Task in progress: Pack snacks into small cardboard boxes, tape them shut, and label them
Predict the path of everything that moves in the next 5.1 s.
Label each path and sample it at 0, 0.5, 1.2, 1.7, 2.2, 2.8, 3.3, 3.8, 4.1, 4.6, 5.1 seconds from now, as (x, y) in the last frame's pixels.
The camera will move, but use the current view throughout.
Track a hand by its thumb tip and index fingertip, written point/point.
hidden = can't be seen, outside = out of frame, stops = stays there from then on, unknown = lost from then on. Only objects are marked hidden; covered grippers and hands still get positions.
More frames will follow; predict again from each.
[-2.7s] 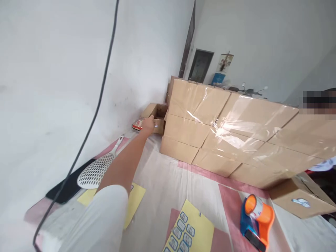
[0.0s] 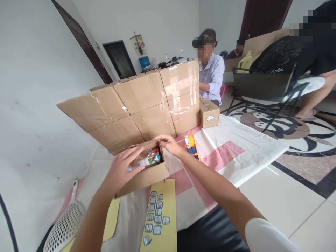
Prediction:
small cardboard box: (141, 168) (145, 163) (151, 152) (151, 163) (126, 158) (164, 151) (161, 146) (161, 146) (161, 146) (161, 146) (160, 149)
orange and blue tape dispenser: (191, 145) (191, 145) (189, 148) (194, 144) (193, 144) (203, 137) (198, 141) (198, 143) (197, 144) (194, 146) (194, 146)
strip of clear tape: hidden hidden hidden hidden hidden hidden hidden hidden (197, 159) (181, 158) (156, 143)
left hand: (140, 165)/(140, 150) (140, 159)/(139, 149) (158, 155)/(153, 149) (187, 155)/(184, 149) (147, 167)/(154, 153) (172, 143)/(180, 134) (194, 153)/(195, 159) (202, 167)/(204, 172) (193, 160)/(194, 163) (179, 163)/(177, 160) (152, 159)/(152, 147)
right hand: (155, 142)/(154, 144) (157, 150)/(157, 147) (184, 140)/(188, 145) (197, 139)/(195, 145) (196, 138)/(195, 145) (208, 130)/(204, 137) (200, 141)/(200, 146) unknown

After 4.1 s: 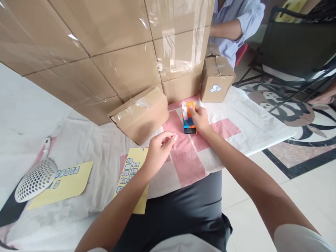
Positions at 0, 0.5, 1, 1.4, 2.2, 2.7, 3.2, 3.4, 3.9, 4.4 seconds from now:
small cardboard box: (141, 115) (141, 115) (138, 117) (139, 113) (134, 117) (134, 117) (134, 117) (134, 117) (134, 117) (134, 111)
orange and blue tape dispenser: (188, 117) (181, 118) stops
yellow sheet with clustered stickers: (132, 176) (132, 176) (132, 176) (132, 176) (136, 189) (132, 175) (129, 183) (132, 171) (128, 157) (128, 157)
strip of clear tape: (177, 136) (151, 132) (128, 107) (130, 102) (126, 107) stops
small blue-bordered sticker: hidden hidden hidden hidden hidden hidden hidden (107, 165) (145, 162) (165, 113)
left hand: (175, 136)/(176, 139) (155, 137)/(155, 132) (126, 127)/(128, 113) (142, 126)/(144, 113) (131, 164)/(128, 152) (127, 175)/(131, 170) (129, 170)/(132, 172) (106, 165)/(113, 167) (143, 162)/(138, 155) (113, 107)/(113, 105)
right hand: (192, 99)/(191, 107) (157, 126)/(161, 130) unknown

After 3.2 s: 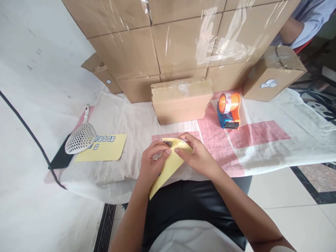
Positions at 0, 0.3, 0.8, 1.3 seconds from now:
small cardboard box: (182, 100) (182, 100) (182, 100) (174, 95)
yellow sheet with clustered stickers: (168, 162) (168, 153) (164, 139) (164, 139)
small blue-bordered sticker: hidden (152, 141) (189, 146) (210, 103)
left hand: (171, 150)/(172, 153) (152, 140)/(155, 143) (187, 146)/(181, 138) (158, 87)/(155, 85)
right hand: (175, 150)/(177, 145) (180, 146)/(179, 138) (191, 141)/(191, 148) (215, 104)/(211, 104)

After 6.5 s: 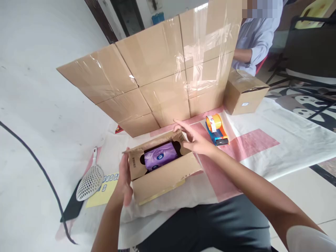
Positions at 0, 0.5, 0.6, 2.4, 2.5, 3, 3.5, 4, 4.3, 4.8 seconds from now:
orange and blue tape dispenser: (216, 130) (216, 130) (216, 130) hidden (222, 131) (203, 138) stops
long cardboard box: (163, 167) (159, 156) (160, 155) (155, 147) stops
strip of clear tape: hidden hidden hidden (199, 160) (199, 165) (190, 158) (181, 164) (156, 143) (154, 139) (153, 137)
left hand: (131, 196)/(125, 152) (142, 164)/(136, 156) (155, 168)/(152, 156) (204, 169)/(208, 177) (198, 168)/(202, 174) (186, 169)/(190, 167) (179, 168)/(180, 169) (149, 165)/(149, 166) (157, 154)/(145, 141) (160, 155)/(158, 146)
right hand: (179, 143)/(173, 122) (202, 126)/(199, 114) (220, 120)/(223, 111) unknown

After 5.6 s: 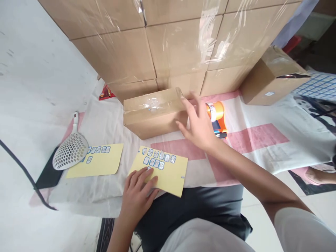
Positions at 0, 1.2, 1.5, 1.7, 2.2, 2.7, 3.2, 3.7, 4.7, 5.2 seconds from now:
yellow sheet with clustered stickers: (159, 169) (168, 160) (171, 158) (169, 161) (176, 155) (176, 155) (176, 155) (176, 155) (134, 164) (145, 171)
long cardboard box: (155, 112) (155, 113) (155, 113) (155, 113) (155, 113) (164, 111) (154, 112) (152, 112) (139, 118) (293, 145)
full sheet of blue-bordered labels: (318, 84) (318, 84) (318, 84) (318, 84) (318, 84) (318, 84) (318, 84) (318, 84) (318, 84) (305, 74)
small blue-bordered sticker: hidden hidden hidden (172, 167) (186, 172) (199, 120) (179, 121) (177, 119) hidden hidden
left hand: (155, 184)/(156, 178) (176, 173)/(178, 168) (177, 172)/(181, 169) (174, 168)/(176, 162) (185, 173)/(179, 165) (167, 130)/(160, 106) (155, 127)/(152, 112) (156, 127)/(151, 112) (140, 178)/(143, 166) unknown
right hand: (182, 122)/(179, 105) (182, 177)/(174, 158) (186, 178)/(178, 160) (190, 168)/(182, 151) (192, 171)/(188, 168) (200, 121)/(203, 123) (180, 118)/(182, 121) (176, 117)/(178, 111) (165, 147)/(170, 114) outside

